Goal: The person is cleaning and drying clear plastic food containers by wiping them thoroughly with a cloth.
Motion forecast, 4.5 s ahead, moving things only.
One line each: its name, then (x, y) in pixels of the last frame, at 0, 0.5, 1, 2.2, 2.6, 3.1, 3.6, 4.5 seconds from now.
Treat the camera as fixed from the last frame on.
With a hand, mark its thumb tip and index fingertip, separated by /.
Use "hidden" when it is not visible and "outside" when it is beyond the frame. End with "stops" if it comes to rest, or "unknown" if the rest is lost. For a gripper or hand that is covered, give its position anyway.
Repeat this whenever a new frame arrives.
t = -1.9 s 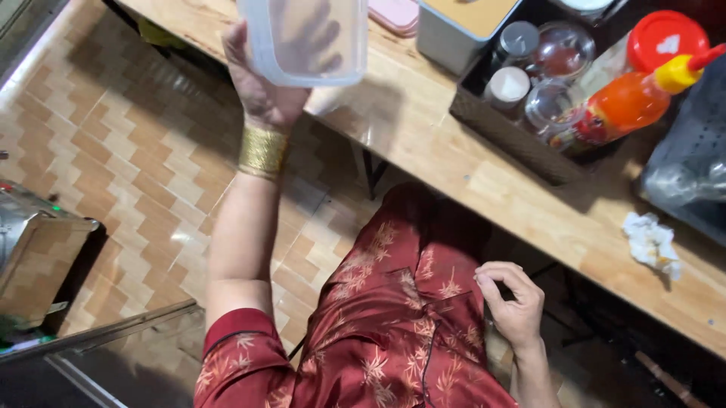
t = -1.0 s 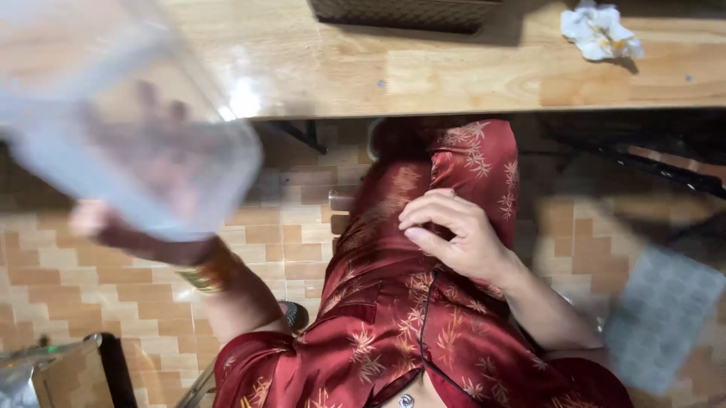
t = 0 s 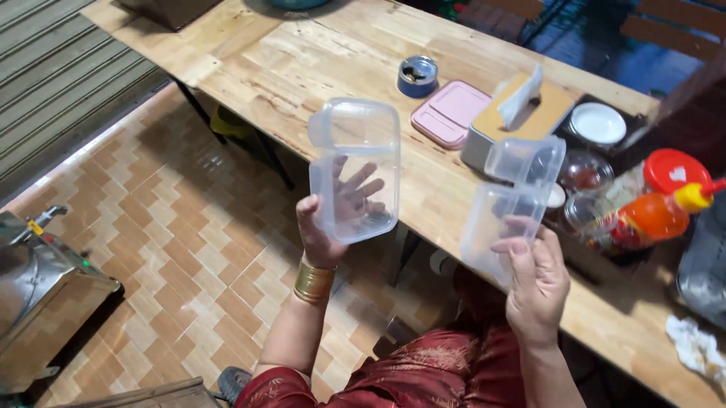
clear two-compartment plastic container: (355, 170) (343, 123) (354, 114) (348, 118) stops
clear two-compartment plastic container: (513, 207) (489, 210) (447, 194) stops
crumpled white tissue: (697, 347) (697, 347) (697, 347) (697, 347) (697, 347) (676, 324) (650, 315) (488, 205)
left hand: (317, 201)/(343, 154) (366, 131)/(336, 104) (377, 122)/(366, 101) (370, 140)/(376, 144) (374, 135)/(381, 143) (374, 138)/(380, 145) (377, 143)/(384, 146) (378, 142)/(386, 140)
right hand: (515, 240)/(494, 249) (498, 256)/(490, 256) (436, 227)/(443, 231) outside (708, 344)/(722, 350) (674, 329)/(673, 335) (654, 326)/(647, 305) (489, 213)/(500, 204)

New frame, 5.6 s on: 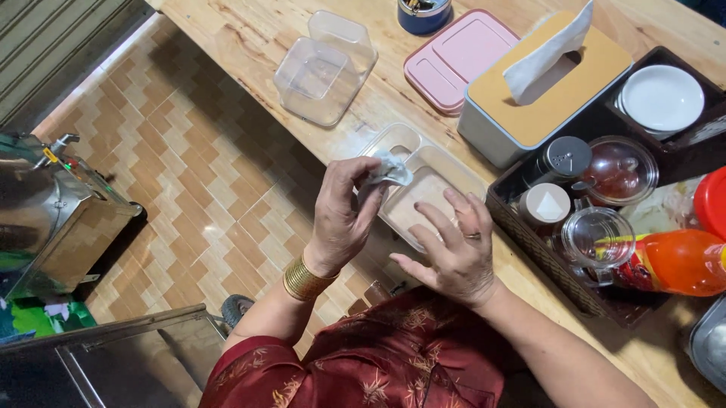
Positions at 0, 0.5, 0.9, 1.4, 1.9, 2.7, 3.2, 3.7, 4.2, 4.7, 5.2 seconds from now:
clear two-compartment plastic container: (422, 187) (412, 196) (405, 186) (404, 184) (409, 182) (412, 175) (412, 176) (411, 176) (414, 176) (414, 175) (415, 170)
crumpled white tissue: (388, 170) (394, 155) (433, 174) hidden hidden hidden hidden hidden hidden hidden hidden
left hand: (386, 183)/(376, 161) (394, 167)/(390, 155) (427, 181)/(428, 174) (431, 186)/(426, 187) (430, 215)/(430, 207) (426, 220)/(437, 193) (438, 188)/(438, 189) (412, 209)/(413, 195) (456, 200)/(449, 180) (436, 208)/(433, 197) (455, 192)/(453, 184)
right hand: (393, 251)/(413, 227) (389, 259)/(424, 201) (392, 250)/(444, 185) (394, 246)/(444, 186) (391, 240)/(439, 181) (392, 243)/(423, 184) (392, 240)/(425, 183) (398, 241)/(427, 179) (397, 238)/(430, 179) (401, 234)/(432, 178) (395, 233)/(436, 177)

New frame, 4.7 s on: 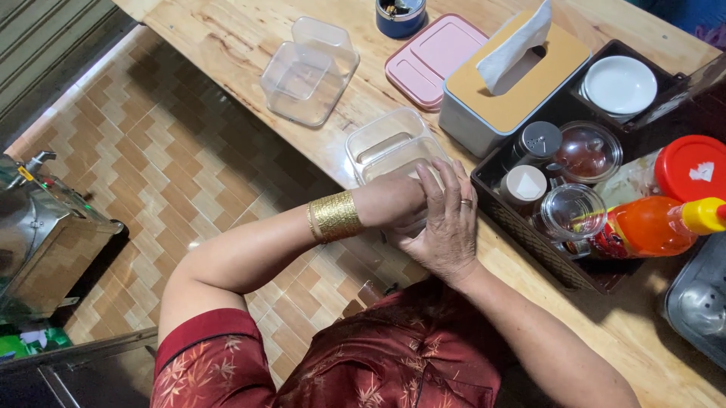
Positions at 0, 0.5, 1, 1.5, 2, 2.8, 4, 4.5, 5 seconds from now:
clear two-compartment plastic container: (400, 168) (401, 163) (400, 163) (402, 157) (401, 163) (388, 159) (391, 153) stops
left hand: (423, 199)/(420, 190) (440, 184)/(438, 176) (419, 180)/(415, 174) (413, 184)/(421, 171) (425, 200)/(433, 183) (429, 203)/(437, 173) (407, 197)/(411, 206) (407, 199)/(411, 206) (397, 179)/(392, 181)
right hand: (391, 224)/(417, 166) (385, 224)/(421, 165) (388, 223)/(419, 165) (385, 220)/(431, 160) (384, 231)/(418, 186) (388, 218)/(421, 172) (395, 206)/(433, 157) stops

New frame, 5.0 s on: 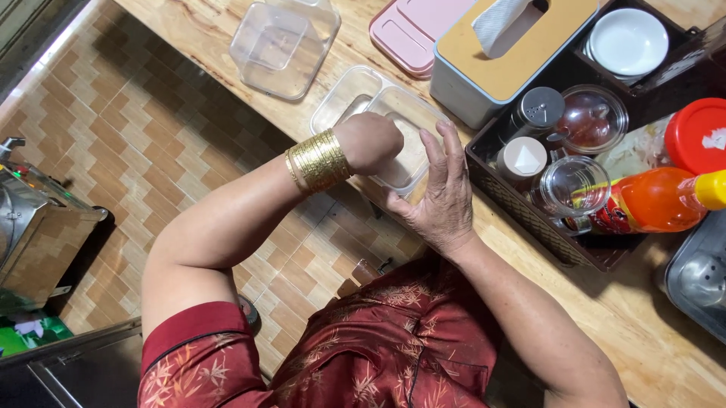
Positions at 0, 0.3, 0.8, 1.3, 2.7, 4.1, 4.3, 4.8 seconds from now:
crumpled white tissue: hidden hidden hidden (412, 127) hidden (345, 134) stops
left hand: (387, 156)/(382, 159) (389, 166)/(391, 170) (404, 128)/(407, 129) (394, 125)/(410, 127) (331, 129)/(329, 144) (334, 157)/(350, 134) (336, 158)/(351, 129) (337, 159)/(356, 131)
right hand: (385, 187)/(422, 133) (385, 188)/(422, 132) (385, 190)/(427, 146) (388, 189)/(424, 146) (388, 178)/(415, 178) (388, 173)/(418, 173) stops

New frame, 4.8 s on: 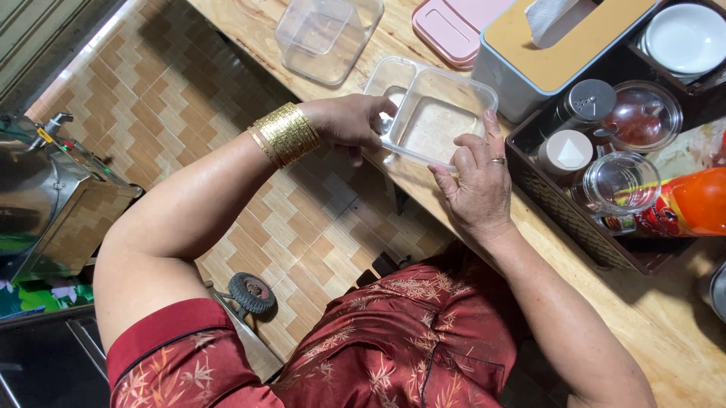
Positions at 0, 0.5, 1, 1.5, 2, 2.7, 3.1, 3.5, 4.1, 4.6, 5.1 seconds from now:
clear two-compartment plastic container: (428, 113) (426, 116) (427, 117) (424, 117) (425, 114) (426, 136) (434, 138) (429, 147) (432, 151) (439, 156) (447, 141)
crumpled white tissue: (385, 122) (381, 113) (391, 69) (394, 78) (354, 67) (341, 130) (354, 125) (389, 106) (334, 134) (377, 126) (353, 123)
left hand: (374, 148)/(394, 122) (382, 128)/(387, 119) (397, 100)/(379, 107) (380, 114)/(372, 124) (349, 75)/(354, 65) (328, 126)/(326, 121) (330, 122)/(328, 114) (392, 124)/(389, 113) (325, 137)/(330, 131) (361, 137)/(371, 128) (336, 135)/(344, 127)
right hand: (427, 166)/(456, 168) (430, 168)/(458, 169) (434, 171)/(460, 173) (434, 170)/(461, 166) (422, 170)/(456, 172) (437, 168)/(471, 194) (468, 159)/(480, 191) (459, 164)/(467, 192) (485, 153)/(474, 178) (513, 148)/(497, 187) (544, 142)/(516, 161)

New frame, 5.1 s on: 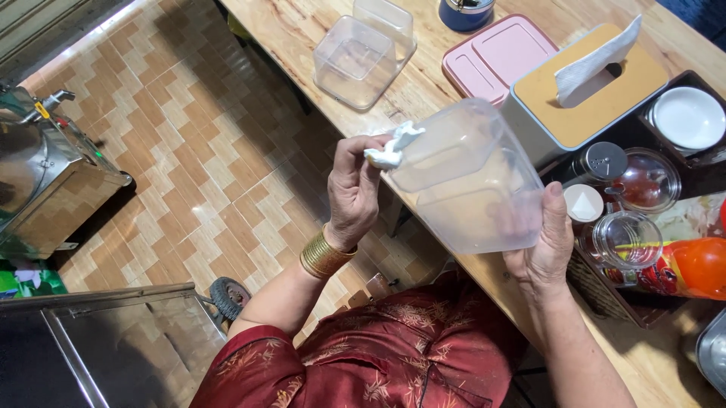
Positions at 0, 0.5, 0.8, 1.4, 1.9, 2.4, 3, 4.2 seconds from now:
clear two-compartment plastic container: (466, 175) (471, 162) (463, 164) (454, 169) (454, 167) (447, 170) (447, 157) (465, 152)
crumpled white tissue: (391, 147) (405, 179) (411, 189) (424, 194) (447, 184) (485, 180) (481, 203) (393, 164)
left hand: (375, 156)/(381, 149) (391, 181)/(400, 174) (397, 193)/(402, 185) (438, 219)/(438, 213) (446, 196)/(450, 189) (485, 202)/(495, 196) (480, 223)/(483, 215) (384, 155)/(391, 151)
right hand: (558, 188)/(530, 202) (559, 182)/(522, 185) (545, 192)/(520, 204) (533, 181)/(503, 202) (528, 182)/(503, 191) (516, 176)/(492, 207) (518, 183)/(488, 217) (544, 184)/(516, 220)

